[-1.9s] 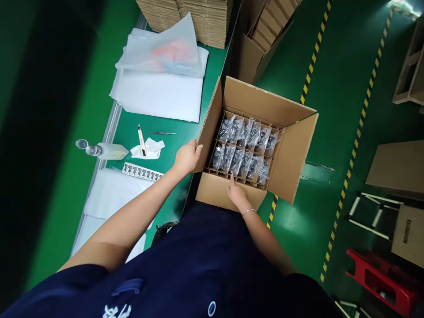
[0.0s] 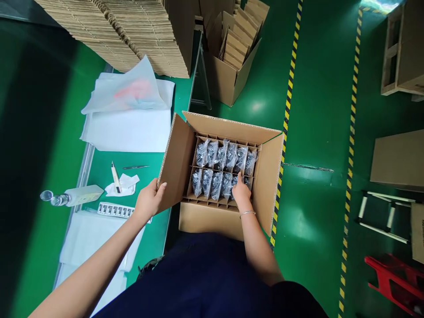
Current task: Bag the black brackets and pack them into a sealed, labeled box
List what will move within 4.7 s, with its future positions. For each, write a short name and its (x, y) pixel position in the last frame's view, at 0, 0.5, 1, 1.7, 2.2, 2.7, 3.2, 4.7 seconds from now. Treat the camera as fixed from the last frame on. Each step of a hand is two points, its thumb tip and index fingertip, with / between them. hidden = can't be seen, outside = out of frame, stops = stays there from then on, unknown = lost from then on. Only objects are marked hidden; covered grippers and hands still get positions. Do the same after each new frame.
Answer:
large cardboard box with dividers: (222, 172) (221, 172) (222, 173) (216, 176) (216, 182) (218, 181) (222, 183) (221, 177)
right hand: (237, 186)/(243, 173) (224, 183)/(226, 169) (209, 180)/(208, 168) (204, 198)/(203, 187) (195, 199)/(195, 185) (204, 198)/(203, 183) (199, 198)/(197, 183) unknown

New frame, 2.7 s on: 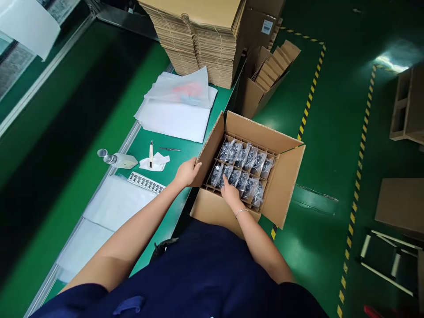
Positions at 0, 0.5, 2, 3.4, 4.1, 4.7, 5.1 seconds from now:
large cardboard box with dividers: (243, 172) (246, 174) (244, 172) (247, 163) (246, 159) (239, 158) (233, 165)

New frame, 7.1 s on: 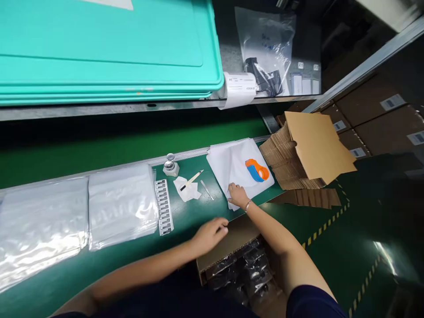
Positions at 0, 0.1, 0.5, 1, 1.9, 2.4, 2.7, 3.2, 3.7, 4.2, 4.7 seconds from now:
left hand: (224, 230)/(228, 225) (218, 214)/(221, 213) (225, 197)/(230, 193) (220, 185)/(226, 182) (227, 196)/(228, 198) (231, 194)/(231, 196) (229, 194)/(230, 196) (232, 193)/(233, 193) (235, 193)/(236, 193) (226, 187)/(227, 185) (217, 172)/(229, 173)
right hand: (228, 199)/(228, 190) (229, 197)/(229, 192) (240, 187)/(238, 187) (232, 195)/(232, 195) (232, 194)/(236, 196) unknown

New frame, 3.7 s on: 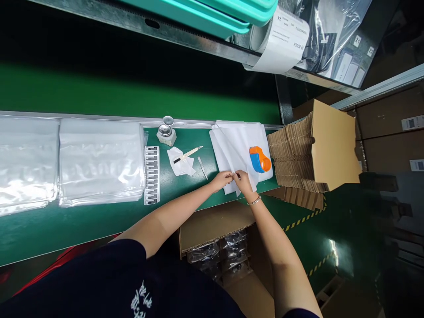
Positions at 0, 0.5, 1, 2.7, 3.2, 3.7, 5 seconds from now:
white foam sheet: (233, 157) (239, 155) (233, 156) outside outside outside (221, 270)
orange and blue tape dispenser: (260, 160) (260, 160) (259, 158) (195, 190) stops
left hand: (234, 179)/(234, 180) (225, 171)/(227, 169) (219, 153)/(230, 157) unknown
right hand: (235, 174)/(233, 176) (246, 171)/(242, 173) (256, 169)/(256, 162) unknown

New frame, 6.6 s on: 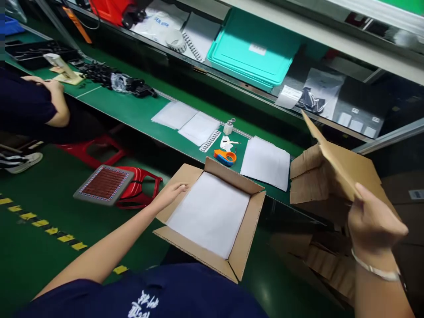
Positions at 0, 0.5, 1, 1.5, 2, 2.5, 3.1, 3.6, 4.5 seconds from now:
large cardboard box with dividers: (211, 216) (211, 216) (211, 216) (211, 216) (207, 209) (218, 213) (214, 216) (222, 201) (205, 210)
flat notched cardboard pad: (341, 168) (198, 205) (200, 213) (210, 209) (213, 211) (228, 237) stops
left hand: (187, 183)/(190, 184) (170, 188)/(178, 186) (176, 200)/(182, 199) (180, 207)/(184, 192) (164, 193)/(162, 189) (179, 221)/(190, 200) (212, 223)/(221, 212) (211, 215)/(220, 209) (204, 211)/(202, 212)
right hand: (349, 198)/(346, 185) (230, 264)/(218, 252) (237, 260)/(225, 248) (197, 223)/(196, 205) (208, 222)/(213, 204) (252, 220)/(261, 218) (219, 219)/(223, 208) (235, 169)/(237, 175) (205, 236)/(206, 231)

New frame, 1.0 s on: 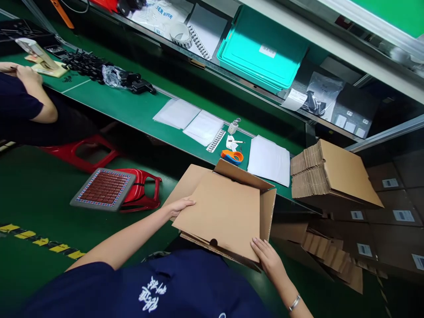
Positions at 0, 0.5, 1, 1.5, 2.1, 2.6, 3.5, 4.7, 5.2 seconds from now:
large cardboard box with dividers: (223, 215) (223, 215) (222, 209) (234, 212) (227, 215) (232, 200) (220, 211) (231, 238) (230, 236)
flat notched cardboard pad: (222, 215) (226, 210) (225, 210) (242, 234) stops
left hand: (198, 204)/(200, 202) (197, 209)/(198, 194) (178, 196)/(174, 192) (202, 223)/(208, 202) (227, 222)/(234, 211) (225, 214)/(233, 208) (223, 212)/(221, 213) (208, 275)/(200, 296) (220, 196)/(223, 189)
right hand: (261, 254)/(250, 245) (215, 223)/(212, 206) (223, 221)/(226, 204) (268, 217)/(274, 214) (235, 218)/(236, 207) (245, 170)/(248, 176) (229, 235)/(227, 230) (275, 239)/(276, 243) (243, 211)/(239, 210)

